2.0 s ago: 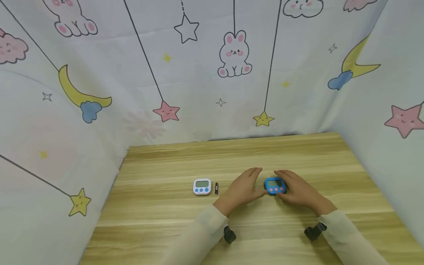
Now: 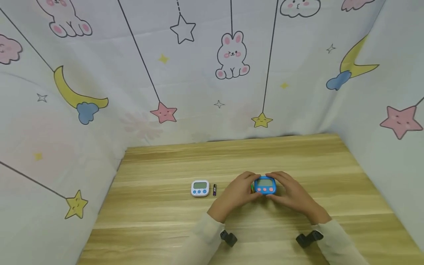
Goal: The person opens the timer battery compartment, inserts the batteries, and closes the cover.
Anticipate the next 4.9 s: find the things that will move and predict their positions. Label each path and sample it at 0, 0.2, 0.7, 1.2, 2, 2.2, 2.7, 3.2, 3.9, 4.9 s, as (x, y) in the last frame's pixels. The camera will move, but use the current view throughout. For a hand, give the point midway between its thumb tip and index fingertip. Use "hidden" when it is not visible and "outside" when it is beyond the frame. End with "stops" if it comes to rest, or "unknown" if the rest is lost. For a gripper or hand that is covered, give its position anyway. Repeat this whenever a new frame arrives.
blue digital timer: (265, 185) (262, 186) (252, 184) (248, 182) (247, 181) (247, 180) (246, 180) (244, 182) (243, 181) (248, 177)
left hand: (257, 184) (254, 184) (244, 183) (240, 180) (240, 181) (240, 180) (241, 175) (239, 174) (239, 173) (241, 172)
right hand: (262, 185) (259, 185) (250, 183) (245, 181) (245, 179) (245, 179) (243, 179) (240, 182) (240, 181) (247, 173)

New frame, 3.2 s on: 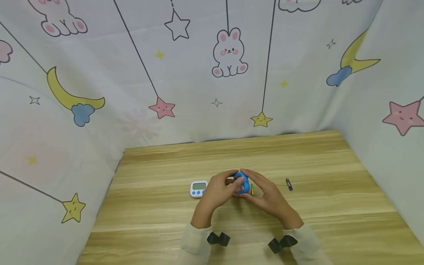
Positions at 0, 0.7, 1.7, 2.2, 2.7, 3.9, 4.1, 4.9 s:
blue digital timer: (242, 183) (242, 181) (246, 177) (244, 171) (244, 175) (243, 183) stops
blue battery cover: hidden hidden hidden (252, 171) (252, 174) (251, 182) stops
right hand: (240, 183) (239, 181) (247, 173) (246, 168) (246, 171) (243, 175) stops

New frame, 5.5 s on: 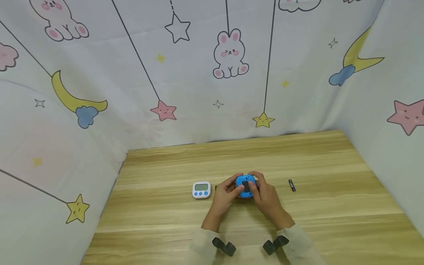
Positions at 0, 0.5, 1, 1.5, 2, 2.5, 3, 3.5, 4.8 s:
blue battery cover: (253, 184) (254, 181) (255, 182) (253, 184) (254, 183) (257, 183) (264, 182) (263, 186) (263, 189)
right hand: (245, 177) (247, 176) (250, 177) (249, 178) (250, 177) (255, 177) (259, 174) (258, 178) (259, 180)

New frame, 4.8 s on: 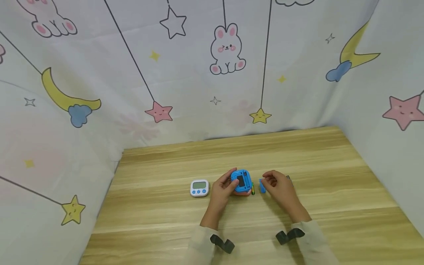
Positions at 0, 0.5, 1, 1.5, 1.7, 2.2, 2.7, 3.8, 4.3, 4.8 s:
black AAA battery: (289, 179) (289, 179) (289, 179) (289, 185) (290, 185) (290, 182) (288, 179) (256, 177) (249, 181) (251, 182)
right hand: (258, 178) (269, 176) (280, 181) (283, 183) (283, 183) (283, 181) (281, 179) (251, 177) (245, 179) (246, 180)

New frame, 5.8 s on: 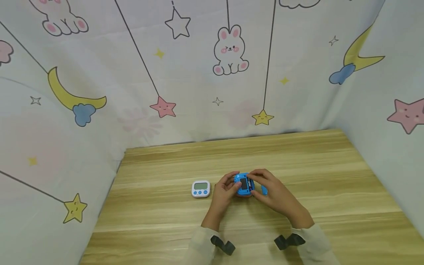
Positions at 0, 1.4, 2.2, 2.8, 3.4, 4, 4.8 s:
right hand: (245, 183) (245, 184) (246, 182) (244, 180) (244, 182) (244, 179) (256, 182)

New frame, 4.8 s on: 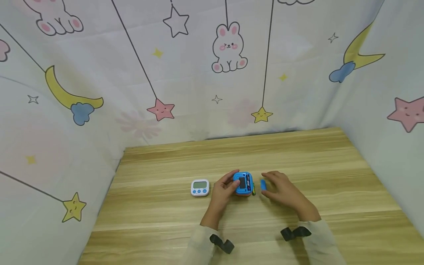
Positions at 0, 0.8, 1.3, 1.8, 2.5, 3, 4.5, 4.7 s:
blue battery cover: (263, 185) (265, 183) (265, 183) (265, 187) (264, 181) (263, 179) (254, 183) (253, 183)
right hand: (257, 182) (260, 182) (259, 182) (260, 186) (259, 180) (259, 178) (250, 179) (249, 178)

